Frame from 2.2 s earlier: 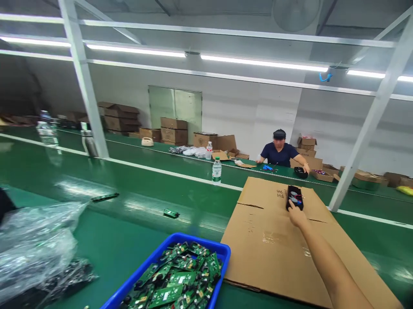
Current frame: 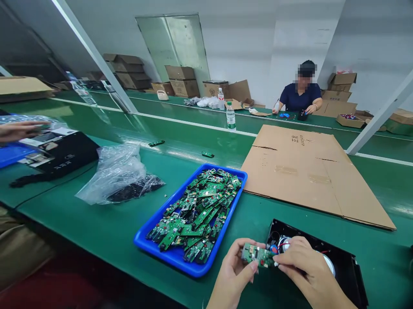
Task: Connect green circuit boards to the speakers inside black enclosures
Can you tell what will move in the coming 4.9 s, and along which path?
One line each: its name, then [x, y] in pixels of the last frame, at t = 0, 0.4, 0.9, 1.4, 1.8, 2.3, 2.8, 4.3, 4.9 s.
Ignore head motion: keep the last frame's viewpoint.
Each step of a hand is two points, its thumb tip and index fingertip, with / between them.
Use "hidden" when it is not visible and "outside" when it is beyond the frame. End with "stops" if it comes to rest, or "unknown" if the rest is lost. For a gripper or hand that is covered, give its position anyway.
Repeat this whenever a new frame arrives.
green circuit board: [258, 255] [258, 250] [260, 248] [264, 247] [268, 274] [273, 266] [281, 260] [298, 260] [294, 259]
left hand: [260, 259]/[255, 248] [266, 254]/[259, 239] [262, 254]/[262, 246] [259, 254]/[260, 255] [275, 282]/[266, 246] [283, 277]/[272, 247] [290, 263]/[277, 245] [295, 263]/[306, 250] [296, 266]/[299, 248]
right hand: [280, 264]/[276, 267] [273, 249]/[269, 258] [274, 249]/[268, 254] [275, 253]/[266, 252] [308, 241]/[299, 244] [302, 271]/[295, 284] [301, 281]/[289, 274] [306, 261]/[299, 249] [336, 251]/[328, 252]

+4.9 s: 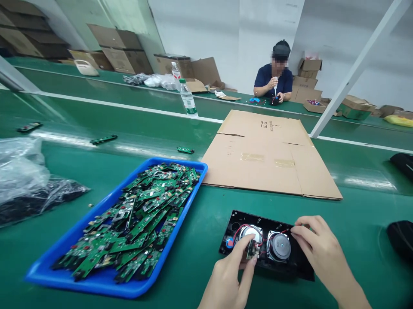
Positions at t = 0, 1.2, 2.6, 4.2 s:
green circuit board: [252, 249] [243, 240] [255, 244] hidden
left hand: [253, 255]/[258, 236] [244, 247]/[246, 230] [251, 250]/[263, 235] [199, 151]/[197, 148]
right hand: [293, 231]/[287, 233] [266, 234]/[265, 231] [261, 242]/[258, 245] unknown

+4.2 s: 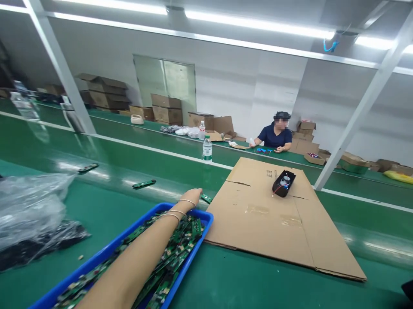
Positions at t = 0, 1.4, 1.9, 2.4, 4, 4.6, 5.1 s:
black speaker enclosure: [283, 183] [264, 212] [284, 291] hidden outside stops
green circuit board: [206, 198] hidden hidden outside outside outside outside

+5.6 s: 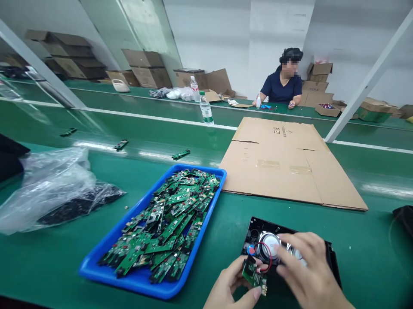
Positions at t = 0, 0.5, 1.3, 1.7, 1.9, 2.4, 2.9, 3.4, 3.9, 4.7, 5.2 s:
green circuit board: [255, 275] [258, 267] [263, 255] [267, 250] [269, 252] [267, 249] [267, 252] [267, 256] [265, 259] [255, 246] [258, 246]
right hand: [285, 258]/[278, 250] [300, 248]/[293, 247] [280, 256]/[275, 265] [284, 259]/[282, 261] [283, 258]/[280, 259] [280, 253]/[276, 256] [281, 255]/[277, 257] [279, 255]/[277, 254] [277, 256]/[273, 254] [271, 263]/[266, 269] [288, 262]/[282, 262]

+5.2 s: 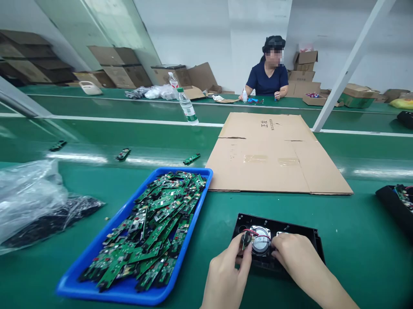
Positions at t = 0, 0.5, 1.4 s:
green circuit board: [245, 241] [249, 240] [260, 246]
left hand: [250, 246]/[252, 236] [253, 245]/[255, 237] [263, 250]/[267, 246]
right hand: [278, 251]/[272, 253] [278, 242]/[276, 253] [278, 250]/[270, 249]

